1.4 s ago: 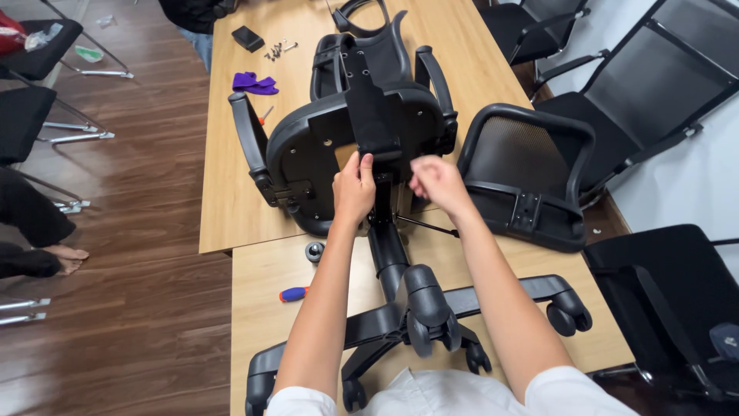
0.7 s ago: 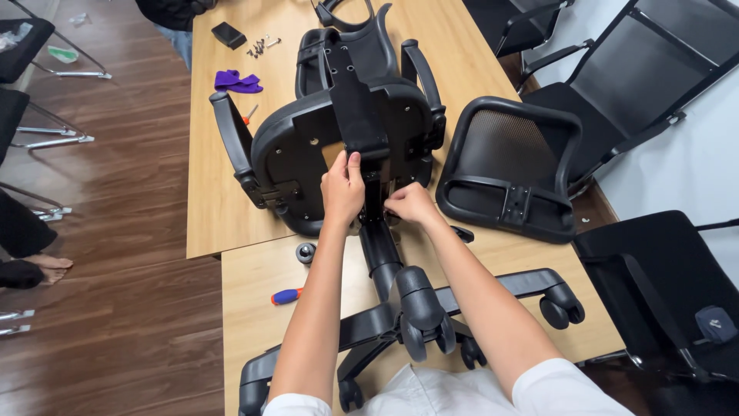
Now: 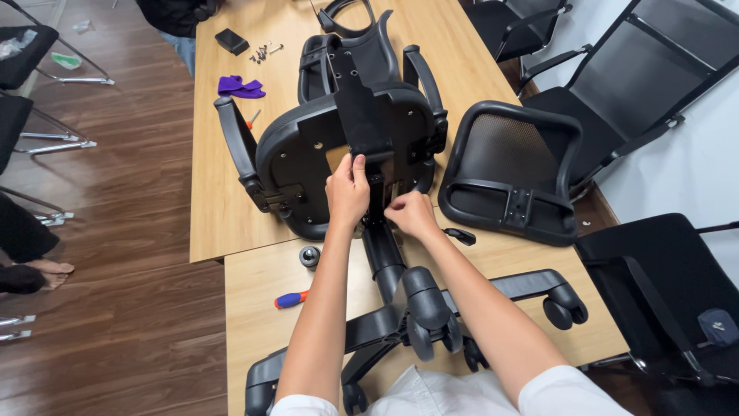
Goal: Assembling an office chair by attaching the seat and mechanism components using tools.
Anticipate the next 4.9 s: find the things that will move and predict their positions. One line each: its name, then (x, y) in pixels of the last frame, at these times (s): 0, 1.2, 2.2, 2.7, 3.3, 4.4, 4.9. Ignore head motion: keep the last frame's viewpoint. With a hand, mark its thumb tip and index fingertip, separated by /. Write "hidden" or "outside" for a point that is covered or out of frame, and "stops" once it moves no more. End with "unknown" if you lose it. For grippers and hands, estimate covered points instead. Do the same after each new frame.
left hand: (359, 153)/(360, 165) (362, 152)/(364, 160) (358, 158)/(361, 154) (365, 152)/(363, 165) (362, 151)/(365, 158) (360, 155)/(365, 156) (337, 176)/(343, 189)
right hand: (387, 211)/(391, 208) (394, 189)/(394, 186) (308, 257)/(316, 255) (306, 277)/(313, 275) (309, 285)/(315, 282) (379, 143)/(369, 142) (378, 146)/(368, 151)

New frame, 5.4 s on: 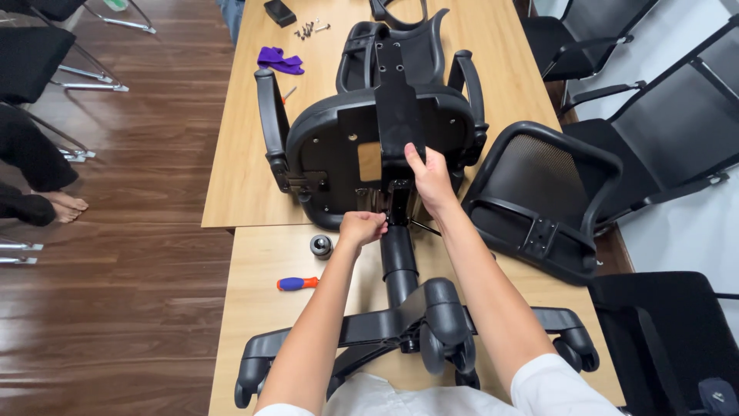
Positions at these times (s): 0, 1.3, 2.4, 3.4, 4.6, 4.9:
black L-shaped metal backrest bracket: (400, 121) (407, 168) (465, 166) (448, 130) (434, 108) (433, 95)
five-leg wheeled chair base with gas lift and mechanism: (402, 283) (400, 277) (404, 271) (404, 265) stops
left hand: (385, 214)/(385, 222) (386, 219)/(388, 228) (391, 216)/(390, 224) (315, 202)/(312, 200) (282, 250)/(282, 249) (294, 164)/(293, 149)
right hand: (408, 145)/(398, 152) (415, 204)/(415, 217) (454, 190)/(450, 202) (455, 155)/(443, 175) (449, 134)/(443, 153) (447, 115)/(432, 130)

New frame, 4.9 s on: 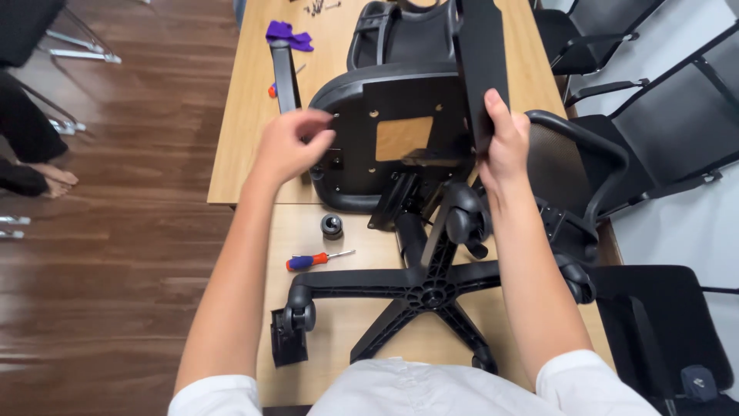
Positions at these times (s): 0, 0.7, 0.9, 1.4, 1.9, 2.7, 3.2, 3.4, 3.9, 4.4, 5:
black L-shaped metal backrest bracket: (485, 69) (367, 134) (290, 160) (268, 194) (289, 199) (294, 199) (287, 205) (288, 217) stops
five-leg wheeled chair base with gas lift and mechanism: (413, 248) (413, 248) (413, 248) (413, 248) (413, 248) (413, 248) (413, 248) (413, 248) (413, 248) (407, 259) (411, 268)
left hand: (329, 134)/(327, 120) (335, 188)/(347, 163) (280, 216)/(285, 200) (266, 232)/(269, 223) (281, 228)/(285, 214) (288, 232)/(291, 225) (284, 207)/(277, 197) (289, 179)/(284, 176) (379, 175)/(375, 174) (378, 185)/(369, 193) (388, 188)/(385, 193)
right hand: (493, 93)/(475, 108) (379, 86)/(365, 123) (274, 153)/(284, 158) (266, 201)/(269, 180) (289, 206)/(291, 197) (293, 219)/(298, 211) (295, 195)/(293, 185) (301, 174)/(298, 165) (456, 126)/(445, 117) (407, 200)/(409, 211) (393, 227)/(395, 237)

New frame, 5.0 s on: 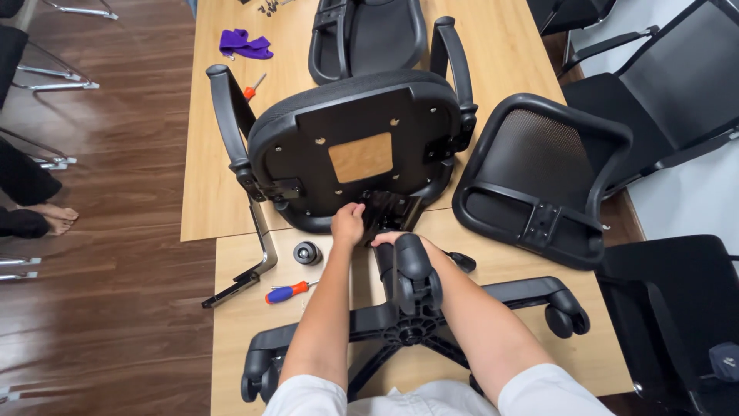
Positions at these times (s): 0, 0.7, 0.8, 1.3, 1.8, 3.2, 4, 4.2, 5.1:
five-leg wheeled chair base with gas lift and mechanism: (395, 283) (408, 302) (416, 319) (447, 359) (467, 355) (477, 336) (476, 321) (484, 316) (488, 343)
black mesh chair backrest: (543, 179) (543, 179) (543, 179) (543, 179) (543, 179) (543, 179) (543, 174) (541, 171) (535, 143)
left hand: (361, 203)/(361, 207) (372, 186)/(376, 187) (382, 204)/(386, 205) (440, 300)/(438, 290) (464, 323)/(466, 313) (456, 285)/(449, 277) (465, 235)/(449, 224) (483, 239)/(467, 229) (470, 228)/(465, 216)
right hand: (373, 242)/(377, 251) (389, 229)/(393, 214) (398, 239)/(406, 218) (431, 277)/(435, 247) (439, 287)/(445, 267) (500, 234)/(491, 232) (509, 209)/(529, 211) (502, 207)/(528, 212) (540, 206)/(542, 199)

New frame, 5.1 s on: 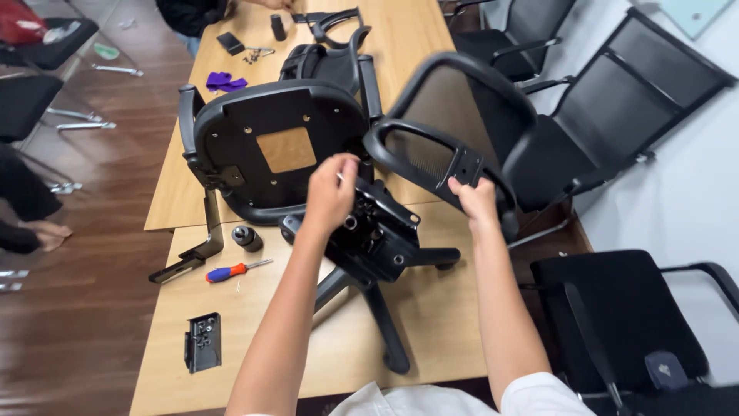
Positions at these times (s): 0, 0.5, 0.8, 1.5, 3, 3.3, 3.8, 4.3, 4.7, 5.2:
five-leg wheeled chair base with gas lift and mechanism: (365, 254) (356, 258) (361, 297) (400, 280) (411, 237) (433, 235) (436, 214) (427, 226) (436, 228) (441, 214)
black mesh chair backrest: (453, 133) (390, 141) (363, 197) (403, 194) (499, 94) (510, 89) (475, 99) (459, 110) (454, 114) (445, 114)
left hand: (356, 165)/(358, 161) (318, 201)/(321, 208) (343, 222)/(350, 218) (375, 225)/(375, 216) (408, 190)/(409, 195) (412, 195)/(415, 202) (421, 191)/(421, 194) (414, 235)/(411, 234) (419, 232)/(416, 231) (423, 213)/(422, 211)
right hand: (451, 180)/(456, 175) (466, 186)/(473, 200) (446, 215)/(457, 236) (480, 199)/(492, 216) (546, 113)/(554, 137) (528, 96)/(547, 112) (484, 109)/(501, 120) (467, 117)/(480, 130) (464, 124)/(472, 131) (444, 143)/(456, 140)

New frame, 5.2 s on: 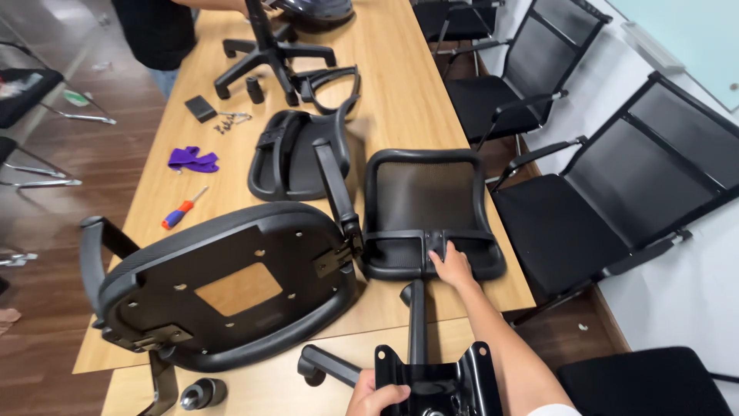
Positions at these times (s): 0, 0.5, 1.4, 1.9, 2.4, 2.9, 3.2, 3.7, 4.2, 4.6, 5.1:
five-leg wheeled chair base with gas lift and mechanism: (425, 391) (425, 399) outside outside outside (449, 402) (451, 382) (454, 344) (411, 304) (402, 291) (373, 295)
black mesh chair backrest: (430, 214) (429, 212) (383, 267) stops
black chair seat with armrests: (237, 288) (237, 288) (237, 288) (237, 288) (237, 288) (241, 282) (244, 274) (248, 263) (247, 264) (257, 266) (251, 271)
left hand: (401, 391)/(401, 383) (399, 382)/(400, 381) (312, 413)/(320, 402) outside/(199, 407) (156, 390)/(154, 377) (181, 292)/(138, 252) (200, 276)/(161, 232) (190, 256)/(163, 229) (188, 257)/(157, 229) (197, 262)/(161, 229) (165, 293)/(123, 276)
right hand: (429, 252)/(444, 244) (437, 268)/(453, 247) outside/(427, 408) outside/(399, 377) (429, 399)/(438, 351) (432, 348)/(443, 304) (433, 329)/(447, 288) (436, 291)/(450, 252) (394, 260)/(406, 221) (390, 248)/(404, 210) (254, 251)/(260, 206)

